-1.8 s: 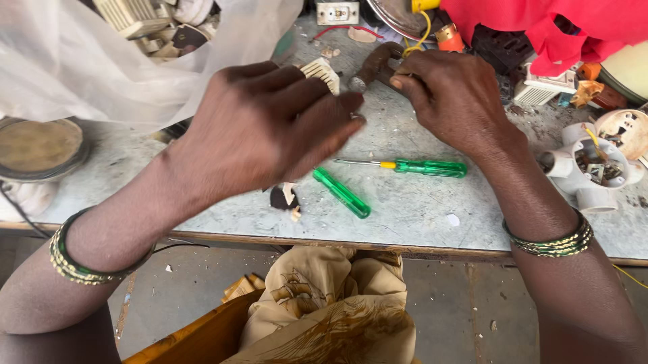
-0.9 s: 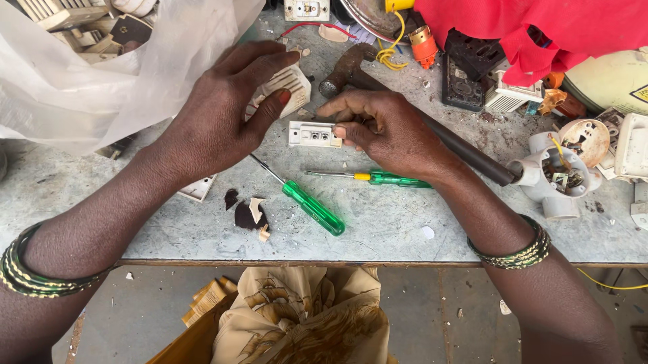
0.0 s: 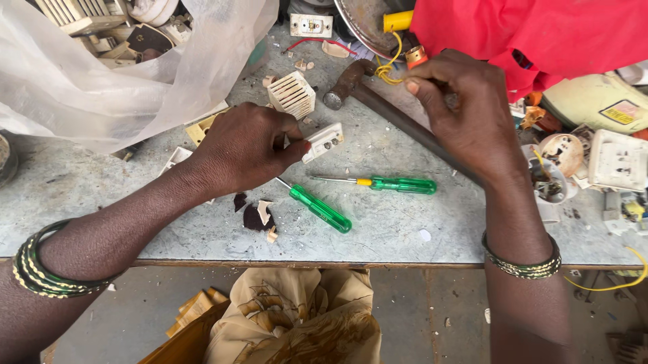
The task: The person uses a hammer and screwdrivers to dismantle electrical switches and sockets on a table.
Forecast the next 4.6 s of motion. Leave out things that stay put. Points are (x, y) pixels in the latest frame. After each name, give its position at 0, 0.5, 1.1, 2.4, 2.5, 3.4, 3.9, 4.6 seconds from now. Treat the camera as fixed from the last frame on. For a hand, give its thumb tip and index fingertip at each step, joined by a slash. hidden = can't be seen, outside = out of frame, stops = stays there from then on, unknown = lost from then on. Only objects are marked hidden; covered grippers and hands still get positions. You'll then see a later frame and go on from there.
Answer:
claw hammer: (407, 124) (401, 120) (381, 143) (391, 156) (390, 158) (416, 142) (446, 116) (402, 119)
white rectangular switch: (322, 142) (314, 136) (304, 125) (315, 113) (317, 112) (321, 101) (323, 108) (320, 107)
left hand: (302, 150)/(294, 150) (295, 145)/(286, 148) (299, 135)/(286, 138) (316, 141)/(302, 140) (318, 141)/(298, 139) (311, 118)/(292, 121) (310, 125)/(296, 126) (307, 125)/(292, 131)
right hand: (409, 82)/(410, 73) (394, 130)/(404, 129) (394, 174)/(389, 127) (394, 181)/(386, 137) (394, 181)/(397, 134) (423, 191)/(433, 128) (446, 157)/(466, 91) (409, 163)/(410, 110)

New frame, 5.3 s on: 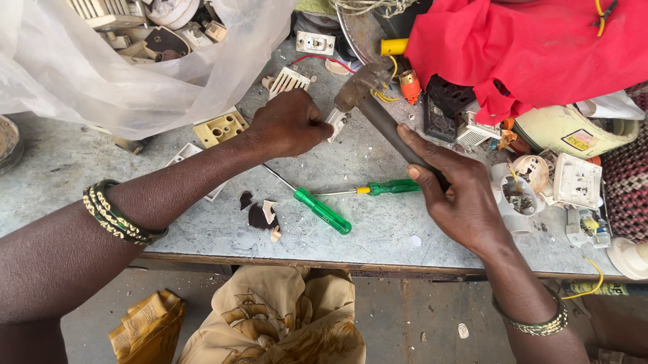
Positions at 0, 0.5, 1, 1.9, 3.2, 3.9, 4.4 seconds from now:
claw hammer: (402, 144) (469, 95) (514, 85) (420, 134) (455, 115) (568, 88) (448, 127)
left hand: (329, 133)/(313, 142) (326, 131)/(314, 136) (328, 124)/(315, 133) (331, 135)/(304, 118) (329, 137)/(309, 126) stops
right hand: (410, 171)/(405, 129) (464, 138)/(489, 92) (502, 127)/(542, 75) (427, 168)/(431, 125) (460, 150)/(470, 99) (531, 133)/(568, 84) (451, 155)/(455, 106)

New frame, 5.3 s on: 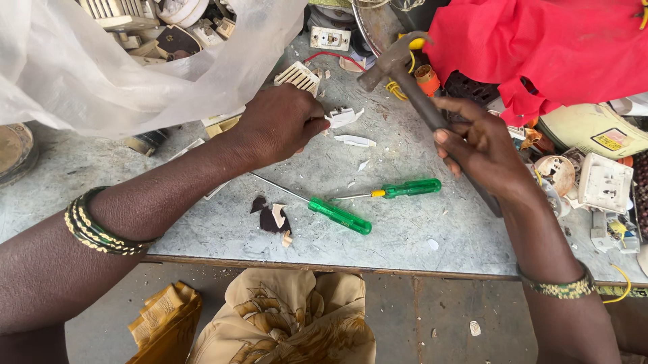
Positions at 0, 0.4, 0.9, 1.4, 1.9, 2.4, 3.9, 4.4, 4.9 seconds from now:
claw hammer: (430, 116) (426, 126) (422, 127) (405, 139) (402, 136) (422, 122) hidden hidden (417, 133)
white rectangular switch: (342, 117) (345, 115) (341, 121) (331, 123) (330, 154) stops
long white plastic shard: (354, 141) (354, 141) (354, 141) (354, 141) (354, 141) (354, 141) (354, 141) (311, 267) hidden
left hand: (329, 126)/(308, 136) (326, 130)/(316, 125) (326, 133)/(314, 130) (323, 131)/(311, 130) (322, 126)/(312, 129) (328, 129)/(324, 129) unknown
right hand: (433, 139)/(433, 105) (432, 156)/(431, 112) (431, 156)/(426, 115) (426, 159)/(425, 118) (414, 161)/(407, 121) (422, 139)/(421, 114) (327, 273)/(321, 270) (323, 249)/(315, 236) (451, 276)/(449, 275)

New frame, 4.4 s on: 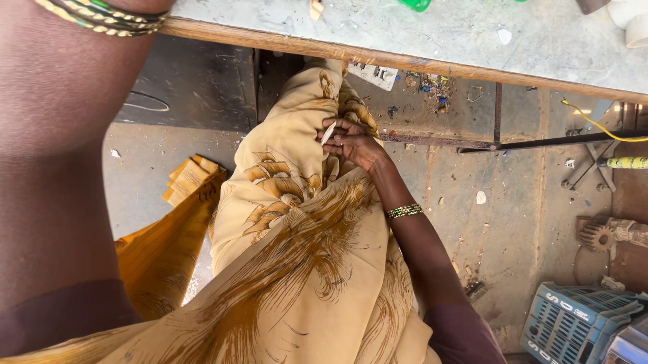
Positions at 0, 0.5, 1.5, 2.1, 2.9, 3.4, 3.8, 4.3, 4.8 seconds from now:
right hand: (334, 135)/(326, 122) (462, 180)/(460, 179) outside outside outside outside outside outside outside

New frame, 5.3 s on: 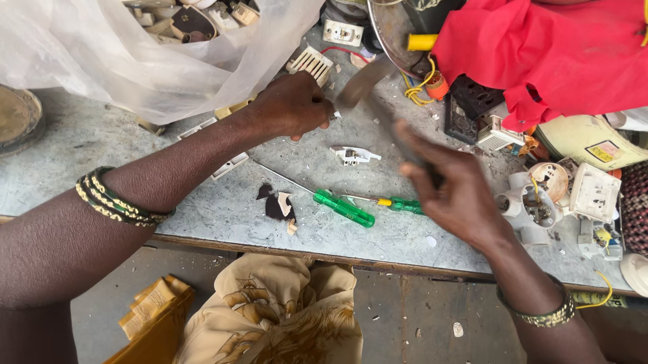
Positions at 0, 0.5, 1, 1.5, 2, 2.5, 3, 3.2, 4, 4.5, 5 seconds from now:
claw hammer: (403, 144) (413, 149) (406, 152) (412, 151) (427, 139) (423, 144) (415, 148) (435, 135) (414, 154) (416, 149) (407, 149)
left hand: (330, 110)/(318, 130) (330, 106)/(317, 127) (328, 109)/(317, 129) (329, 105)/(317, 126) (335, 108)/(312, 122) (325, 129)/(317, 125) (312, 128)/(314, 118) (312, 128)/(315, 120) (312, 121)/(313, 114) (330, 124)/(320, 125) (329, 128)/(318, 114)
right hand: (405, 167)/(403, 121) (415, 167)/(414, 123) (407, 170)/(406, 125) (412, 170)/(408, 117) (426, 167)/(430, 117) (420, 170)/(420, 122) (412, 174)/(412, 129) (428, 164)/(435, 114) (409, 178)/(406, 131) (414, 180)/(414, 128) (399, 171)/(398, 123)

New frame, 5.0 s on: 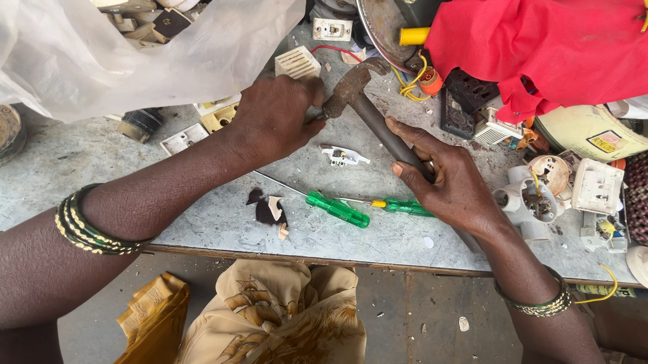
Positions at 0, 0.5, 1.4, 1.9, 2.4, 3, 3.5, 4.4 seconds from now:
claw hammer: (398, 149) (392, 145) (413, 151) (417, 149) (422, 132) (487, 100) (478, 96) (445, 114)
small metal contact with white plastic tip: (320, 117) (324, 113) (327, 111) (328, 111) (326, 108) (325, 107) (328, 103) hidden
left hand: (321, 127)/(309, 113) (303, 135)/(293, 133) (305, 137)/(308, 119) (312, 146)/(310, 122) (319, 148)/(307, 126) (318, 152)/(301, 125) (320, 149)/(302, 125) (319, 147)/(300, 125)
right hand: (393, 170)/(390, 119) (400, 163)/(401, 110) (415, 185)/(412, 154) (425, 186)/(424, 133) (430, 167)/(435, 114) (478, 157)/(502, 97) (472, 141)/(489, 80) (451, 141)/(451, 92)

